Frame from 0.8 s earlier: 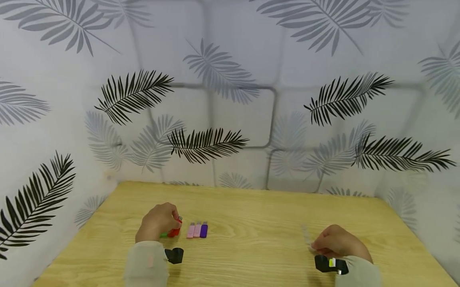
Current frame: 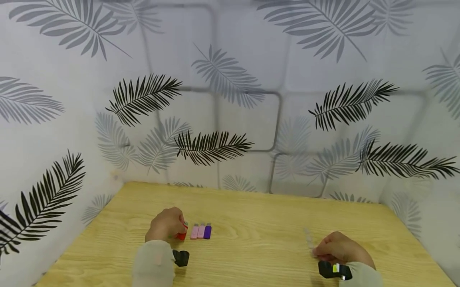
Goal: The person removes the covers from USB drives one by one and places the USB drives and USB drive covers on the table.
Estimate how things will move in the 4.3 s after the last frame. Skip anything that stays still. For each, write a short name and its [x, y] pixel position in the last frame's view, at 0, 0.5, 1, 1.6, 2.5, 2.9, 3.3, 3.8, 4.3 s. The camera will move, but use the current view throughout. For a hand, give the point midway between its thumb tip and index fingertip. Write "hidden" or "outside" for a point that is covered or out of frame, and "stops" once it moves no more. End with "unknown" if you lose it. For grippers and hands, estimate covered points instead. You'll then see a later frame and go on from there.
red USB drive: hidden hidden hidden hidden hidden [176, 229] [178, 231] [182, 222] [186, 212]
clear USB drive cover: hidden hidden hidden hidden hidden [178, 222] [182, 222] [183, 221] [188, 209]
right hand: [310, 244] [310, 244] [310, 243] [309, 243] [306, 227] [304, 225] [303, 225] [299, 223] [288, 220]

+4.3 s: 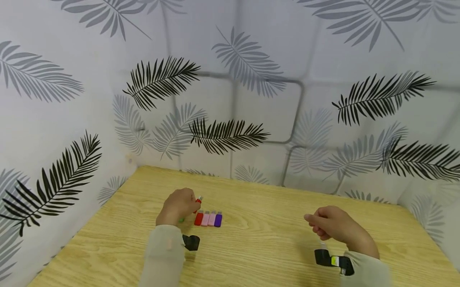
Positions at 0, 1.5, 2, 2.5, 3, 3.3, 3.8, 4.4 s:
red USB drive: [198, 201] [247, 219] [248, 221] [250, 221] [251, 221] [250, 216] [252, 215] [253, 219]
clear USB drive cover: [201, 198] [254, 218] [255, 221] [256, 220] [257, 219] [257, 214] [258, 214] [259, 218]
left hand: [198, 202] [245, 216] [250, 217] [252, 218] [252, 219] [253, 215] stops
right hand: [303, 215] [256, 226] [254, 220] [254, 218] [254, 218] [255, 215] stops

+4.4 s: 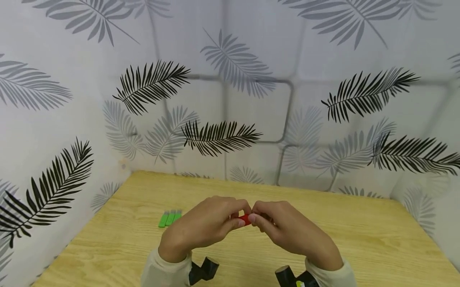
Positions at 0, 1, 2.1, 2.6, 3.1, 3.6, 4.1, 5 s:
red USB drive: [245, 219] [246, 218] [243, 220] [241, 216] [242, 214] [246, 211] [248, 207] [204, 198]
clear USB drive cover: [252, 218] [253, 216] [251, 218] [249, 213] [251, 212] [255, 209] [255, 202] [309, 192]
left hand: [248, 214] [249, 216] [246, 217] [245, 214] [246, 211] [250, 208] [250, 205] [209, 194]
right hand: [249, 215] [252, 216] [249, 217] [249, 214] [249, 209] [254, 206] [254, 198] [302, 190]

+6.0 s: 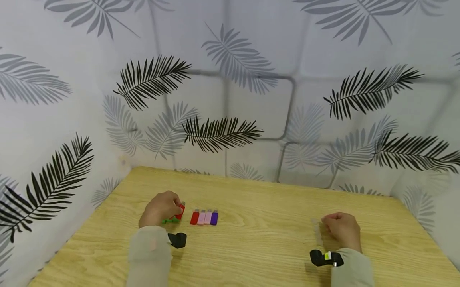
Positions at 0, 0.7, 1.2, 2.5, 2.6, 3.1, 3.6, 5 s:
red USB drive: [180, 211] [184, 217] [188, 218] stops
green USB drive: [175, 220] [175, 220] [175, 220] [175, 220] [175, 220] [181, 213] [180, 207] [243, 205]
clear USB drive cover: hidden hidden hidden [179, 208] [179, 208] [183, 208] [181, 203] [246, 200]
left hand: [186, 205] [188, 209] [191, 209] [182, 206] [180, 208] [185, 210] [185, 207] [236, 205]
right hand: [319, 214] [317, 216] [318, 217] [321, 214] [321, 213] [322, 213] [322, 213] [278, 200]

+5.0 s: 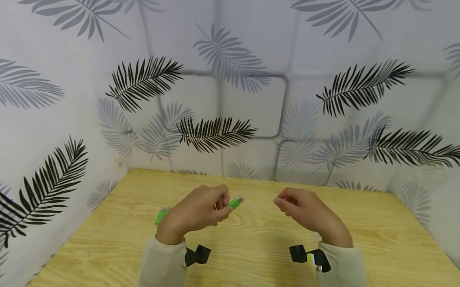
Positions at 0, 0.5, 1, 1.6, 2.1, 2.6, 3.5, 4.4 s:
green USB drive: [234, 204] [242, 214] [233, 212] [238, 210] stops
clear USB drive cover: [240, 199] [250, 211] [244, 210] hidden hidden hidden hidden hidden
left hand: [230, 204] [236, 211] [237, 209] [241, 210] [240, 211] [241, 212] [241, 211] [240, 207]
right hand: [272, 198] [246, 213] [242, 210] [246, 206] [245, 206] [246, 208] [247, 206] [247, 203]

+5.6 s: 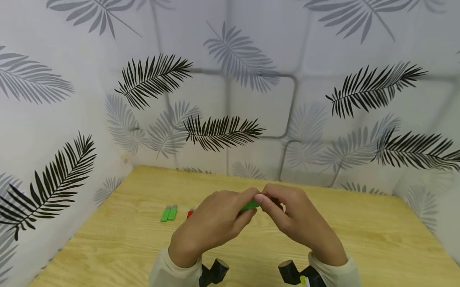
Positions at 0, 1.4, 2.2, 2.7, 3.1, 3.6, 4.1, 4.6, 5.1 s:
green USB drive: [251, 205] [252, 210] [228, 188] [207, 182] [195, 187] [181, 203] [182, 217] stops
clear USB drive cover: hidden hidden [279, 194] [313, 189] [320, 204] [328, 213] [327, 221] [327, 227] [325, 228]
left hand: [253, 204] [254, 210] [234, 192] [211, 182] [199, 187] [185, 202] [185, 210] stops
right hand: [258, 202] [260, 206] [277, 191] [307, 187] [314, 199] [323, 207] [323, 214] [325, 221] [323, 223]

